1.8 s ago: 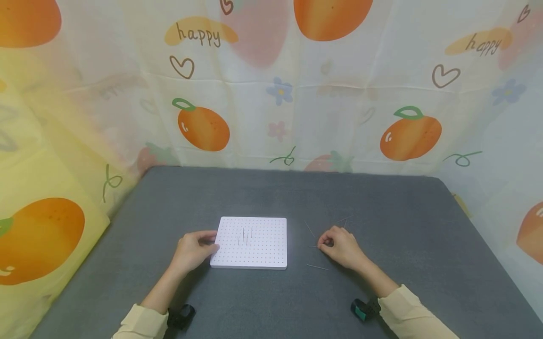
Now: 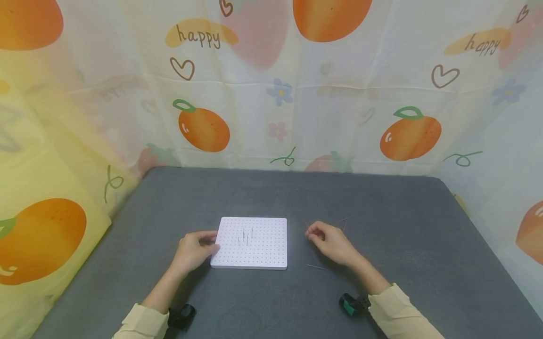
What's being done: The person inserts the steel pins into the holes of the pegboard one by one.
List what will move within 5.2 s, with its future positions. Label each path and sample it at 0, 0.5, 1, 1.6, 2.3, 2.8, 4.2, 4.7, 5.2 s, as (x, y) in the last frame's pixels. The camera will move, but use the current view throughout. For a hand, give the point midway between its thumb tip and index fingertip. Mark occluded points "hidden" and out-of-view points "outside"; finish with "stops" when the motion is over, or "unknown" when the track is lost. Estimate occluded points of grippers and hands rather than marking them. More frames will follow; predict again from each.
thin steel pin: (306, 236) (297, 231) (283, 231) (272, 233) (259, 236) (254, 237) stops
right hand: (302, 235) (293, 229) (281, 228) (268, 228) (256, 231) (252, 233) (248, 235) (249, 235) (254, 235)

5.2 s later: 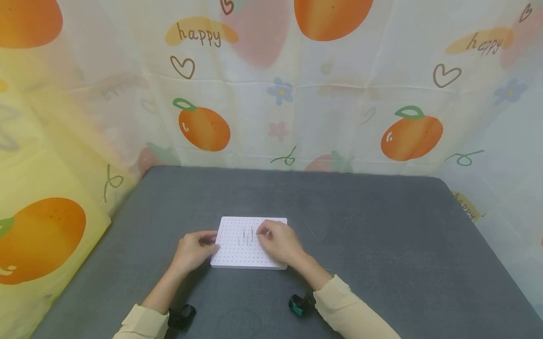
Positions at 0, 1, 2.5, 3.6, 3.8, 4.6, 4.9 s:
thin steel pin: hidden (317, 267) (317, 267) (318, 268) (318, 268) (318, 262) (315, 254)
right hand: (254, 234) (286, 236) (314, 263) (313, 267) (313, 267) (314, 258) (310, 252)

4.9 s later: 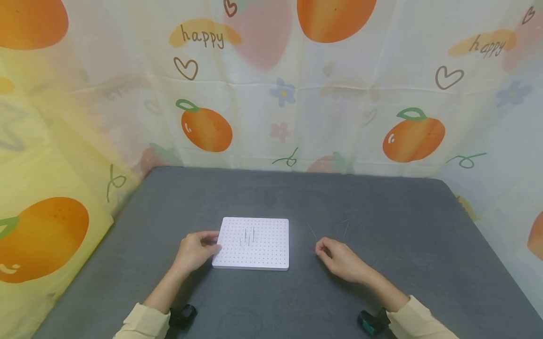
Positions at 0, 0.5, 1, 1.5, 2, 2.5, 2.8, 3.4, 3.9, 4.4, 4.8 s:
thin steel pin: (316, 255) (308, 253) (297, 246) (283, 240) (272, 236) (264, 236) (261, 234) stops
right hand: (312, 253) (304, 251) (294, 243) (278, 236) (268, 232) (261, 232) (259, 231) (256, 230) (256, 232) (256, 232) (264, 231)

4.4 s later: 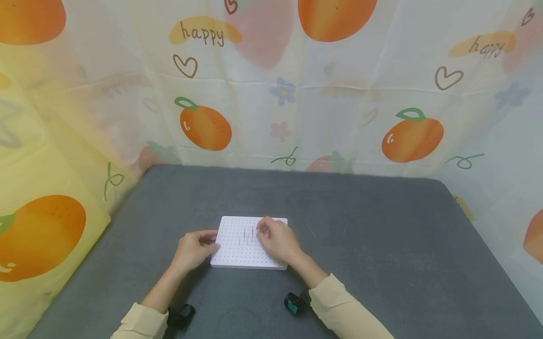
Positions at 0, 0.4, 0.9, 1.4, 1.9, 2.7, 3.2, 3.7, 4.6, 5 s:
right hand: (255, 231) (263, 230) (284, 223) (303, 218) (305, 222) (303, 225) stops

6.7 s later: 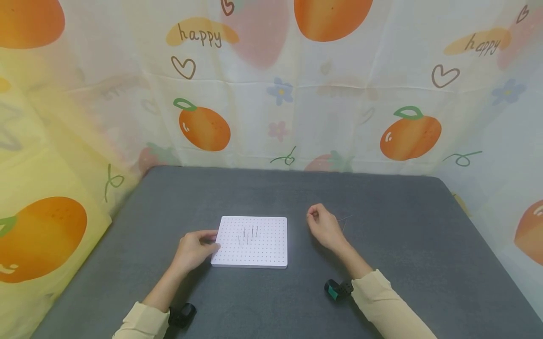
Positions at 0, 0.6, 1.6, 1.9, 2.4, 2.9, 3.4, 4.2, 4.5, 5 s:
thin steel pin: (307, 218) (295, 222) (274, 230) (268, 232) (263, 235) stops
right hand: (303, 215) (292, 219) (270, 227) (264, 229) (259, 232) (258, 232) (257, 234) (259, 235) (266, 234) (281, 233)

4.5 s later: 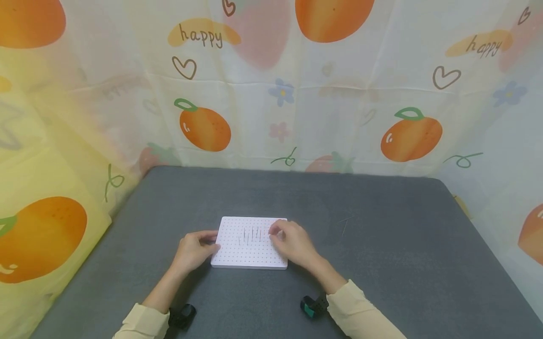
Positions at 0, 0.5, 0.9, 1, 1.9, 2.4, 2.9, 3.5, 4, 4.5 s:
right hand: (266, 235) (281, 234) (293, 230) (296, 229) (327, 220) (335, 223) (337, 225) (340, 228) (344, 229) (345, 229)

